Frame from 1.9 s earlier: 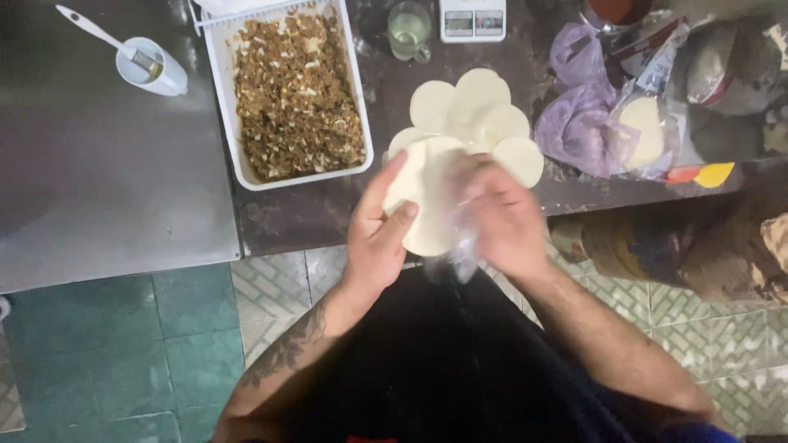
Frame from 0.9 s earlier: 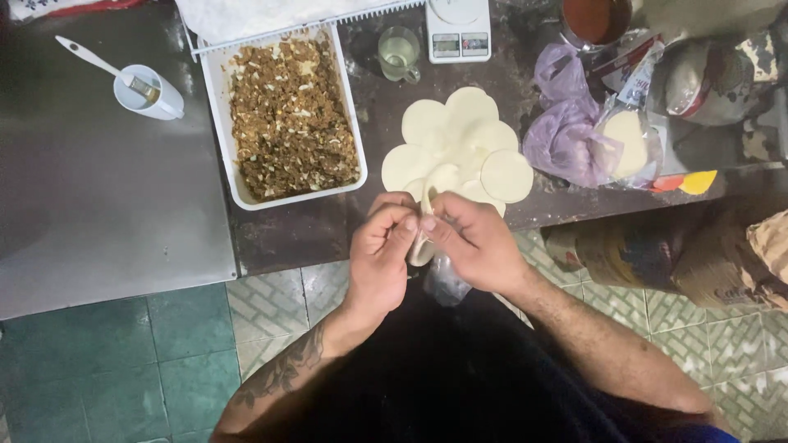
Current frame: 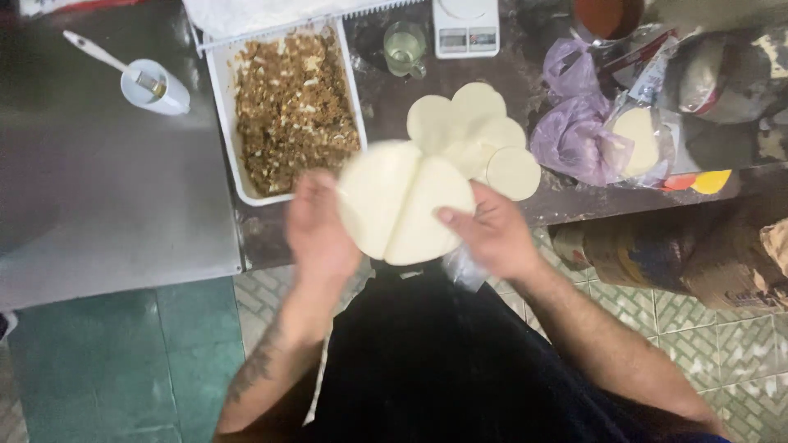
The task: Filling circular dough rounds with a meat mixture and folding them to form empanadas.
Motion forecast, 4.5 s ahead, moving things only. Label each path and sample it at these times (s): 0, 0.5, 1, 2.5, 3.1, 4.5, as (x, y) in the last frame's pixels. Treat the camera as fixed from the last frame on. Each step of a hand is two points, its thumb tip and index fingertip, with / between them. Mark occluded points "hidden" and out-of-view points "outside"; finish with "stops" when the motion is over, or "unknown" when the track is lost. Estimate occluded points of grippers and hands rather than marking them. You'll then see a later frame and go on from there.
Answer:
crumpled clear plastic film: (465, 268) (448, 255) (460, 269) (471, 274) (539, 231) (548, 215)
dough round: (374, 197) (309, 196) (440, 226) (432, 226) (415, 191) (565, 154)
left hand: (326, 181)/(332, 183) (277, 206)/(281, 202) (405, 242)/(455, 191) (415, 210)/(442, 198) (370, 160)/(386, 160) (541, 145)/(536, 164)
right hand: (439, 212)/(432, 199) (422, 220)/(436, 217) (453, 217)/(448, 225) (468, 228)/(464, 236) (598, 205)/(599, 201) (589, 160)/(588, 140)

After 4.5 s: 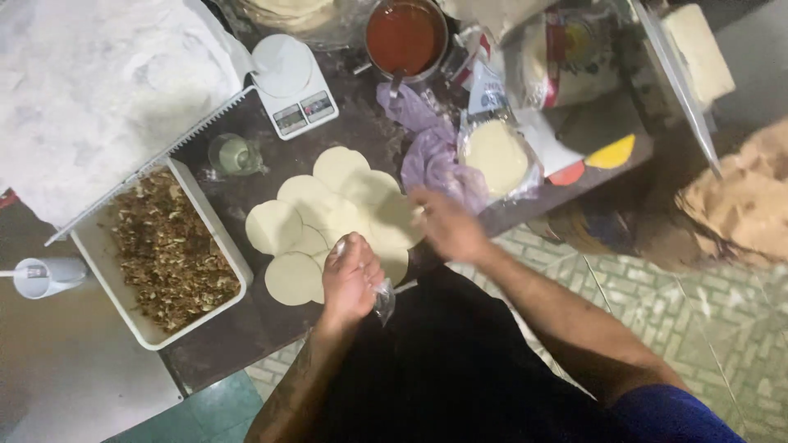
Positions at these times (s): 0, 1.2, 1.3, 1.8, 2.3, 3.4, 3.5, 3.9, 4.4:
stack of dough rounds with film separators: (495, 158) (486, 163) (487, 168) (469, 184) (456, 183) (388, 246) (393, 271) (330, 306) (260, 329)
printed plastic dough package: (486, 89) (480, 74) (480, 77) (464, 77) (442, 72) (457, 163) (458, 170) stops
crumpled clear plastic film: (383, 299) (366, 105) stops
left hand: (349, 235)/(358, 249) (421, 223)/(402, 196) (428, 223)/(411, 195) (460, 201)/(447, 177) (444, 175)/(442, 162) (364, 261)/(349, 213) (367, 273)/(357, 223) (299, 319)/(293, 271) (216, 319)/(243, 287)
right hand: (419, 217)/(414, 194) (495, 138)/(492, 128) (495, 151)/(492, 136) (475, 169)/(475, 158) (451, 158)/(449, 137) (413, 197)/(400, 164) (361, 241)/(352, 219) (344, 334)/(339, 334) (248, 326)/(278, 325)

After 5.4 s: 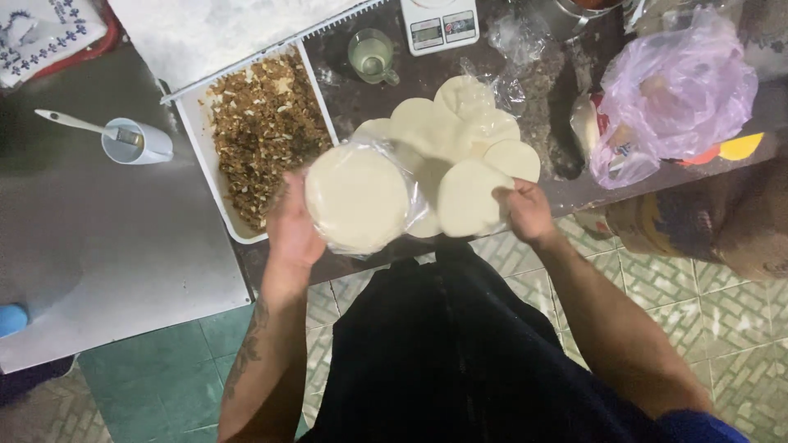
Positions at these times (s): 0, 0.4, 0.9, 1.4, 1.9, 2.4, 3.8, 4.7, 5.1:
stack of dough rounds with film separators: (357, 198) (399, 229) (404, 203) (406, 204) (391, 220) (352, 201) (439, 227) (370, 154) (370, 255)
dough round: (473, 198) (468, 204) (457, 215) hidden hidden hidden hidden hidden hidden
dough round: hidden hidden hidden hidden (418, 210) (451, 196) (509, 159) stops
dough round: hidden hidden hidden hidden hidden hidden hidden (436, 169) (450, 156)
left hand: (288, 173)/(325, 163) (371, 214)/(374, 181) (350, 188)/(376, 171) (384, 209)/(403, 180) (366, 214)/(391, 187) (277, 193)/(320, 169) (405, 195)/(426, 190) (316, 142)/(334, 135) (303, 233)/(338, 216)
right hand: (497, 194)/(488, 193) (424, 185)/(424, 160) (469, 270)/(460, 278) (399, 220)/(419, 225) (414, 220)/(412, 225) (478, 190)/(472, 183) (477, 241)/(473, 240) (466, 172)/(469, 193) (463, 115)/(487, 66)

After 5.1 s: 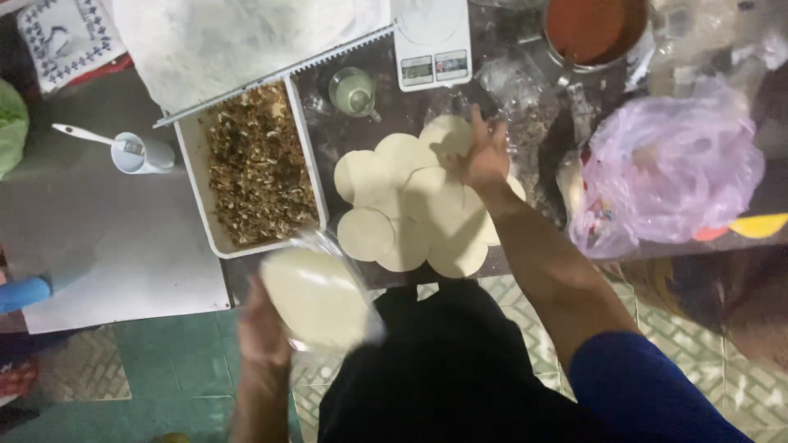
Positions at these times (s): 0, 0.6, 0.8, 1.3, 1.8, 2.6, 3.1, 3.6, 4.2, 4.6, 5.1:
stack of dough rounds with film separators: (315, 297) (367, 333) (365, 331) (347, 279) (359, 239) (326, 300) (328, 343) (337, 322) (339, 279) (315, 266) (268, 197)
crumpled clear plastic film: (513, 81) (512, 81) (511, 108) (469, 301) (473, 290) hidden hidden hidden hidden hidden hidden
dough round: hidden hidden hidden hidden hidden hidden hidden hidden hidden (358, 254) (482, 169)
clear plastic film sheets: hidden hidden hidden hidden hidden hidden hidden (387, 320) (383, 333) (398, 305) (397, 319)
left hand: (248, 273)/(292, 255) (329, 318)/(346, 301) (329, 319)/(340, 302) (318, 271)/(336, 253) (332, 254)/(344, 217) (258, 298)/(343, 227) (264, 311)/(345, 253) (303, 316)/(332, 265) (311, 275)/(342, 242) (275, 248)/(310, 232) (170, 197)/(240, 158)
right hand: (449, 156)/(478, 109) (486, 99)/(487, 98) (493, 116)/(491, 113) (509, 254)/(507, 240) (485, 309)/(466, 282) (315, 303)/(334, 281) (311, 307)/(298, 299) (408, 330)/(402, 325) (340, 264)/(359, 271) (362, 260)/(362, 258) (497, 207)/(496, 207)

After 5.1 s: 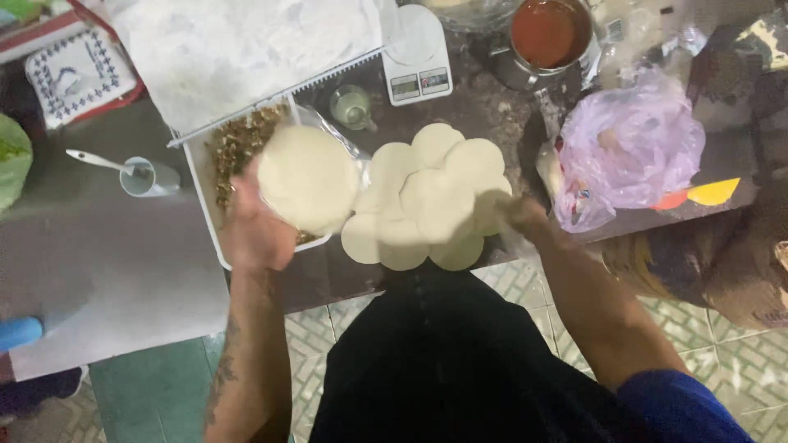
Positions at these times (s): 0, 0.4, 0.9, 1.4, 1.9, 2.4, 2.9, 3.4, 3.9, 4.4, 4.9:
stack of dough rounds with film separators: (309, 177) (398, 257) (391, 260) (376, 247) (364, 244) (344, 211) (408, 288) (378, 281) (382, 251) (376, 242) (314, 188)
dough round: hidden hidden hidden hidden (379, 242) (508, 207) stops
dough round: hidden hidden hidden hidden hidden hidden hidden hidden hidden (384, 239) (465, 192)
clear plastic film sheets: (429, 283) (432, 290) (437, 299) (399, 314) (393, 301) (413, 305) (433, 309) (455, 314) (409, 298) (391, 282) (485, 240)
left hand: (230, 173)/(283, 146) (333, 214)/(375, 204) (354, 257)/(369, 220) (338, 232)/(374, 210) (329, 232)/(362, 211) (277, 197)/(329, 178) (392, 276)/(397, 228) (344, 251)/(366, 237) (358, 237)/(380, 220) (347, 238)/(374, 219) (237, 188)/(296, 157)
right hand: (495, 205)/(493, 206) (418, 223)/(420, 192) (435, 300)/(436, 297) (386, 275)/(400, 287) (381, 247)/(379, 254) (520, 232)/(518, 234) (393, 256)/(393, 242) (465, 307)/(467, 302) (387, 273)/(398, 273) (380, 245)/(385, 244) (485, 210)/(482, 222)

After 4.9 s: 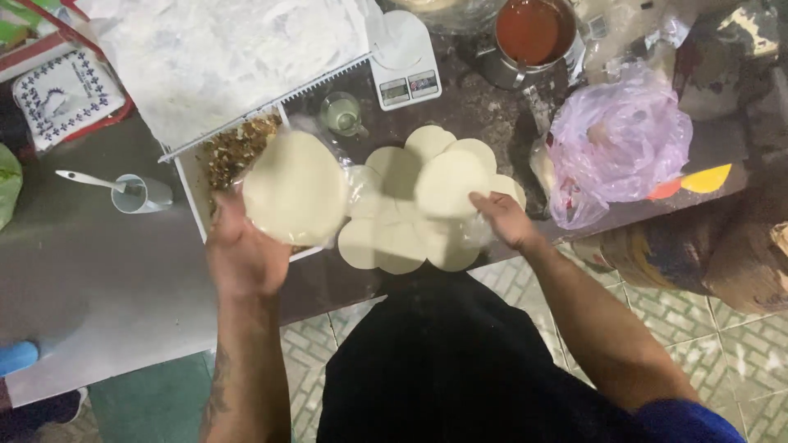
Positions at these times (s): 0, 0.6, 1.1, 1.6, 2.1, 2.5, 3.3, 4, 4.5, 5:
stack of dough rounds with film separators: (295, 188) (376, 241) (384, 226) (402, 234) (420, 234) (412, 236) (259, 198) (331, 215) (366, 234) (369, 246)
dough round: hidden hidden hidden hidden hidden (430, 232) (514, 225) (459, 214) hidden hidden
clear plastic film sheets: (475, 231) (385, 272) (477, 204) (441, 308) (426, 305) (421, 297) (512, 268) (461, 278) (381, 309) (396, 306)
left hand: (214, 192)/(275, 158) (307, 248)/(382, 196) (361, 243)/(338, 185) (360, 214)/(384, 207) (401, 233)/(405, 237) (384, 227)/(396, 232) (197, 210)/(215, 190) (279, 241)/(296, 196) (354, 277)/(348, 212) (377, 281)/(338, 213)
right hand: (473, 202)/(471, 214) (365, 252)/(371, 235) (509, 187)/(500, 179) (424, 257)/(429, 255) (406, 244)/(421, 247) (415, 244)/(424, 236) (518, 223)/(512, 225) (450, 245)/(453, 238) (372, 255)/(373, 264) (382, 256)/(387, 267)

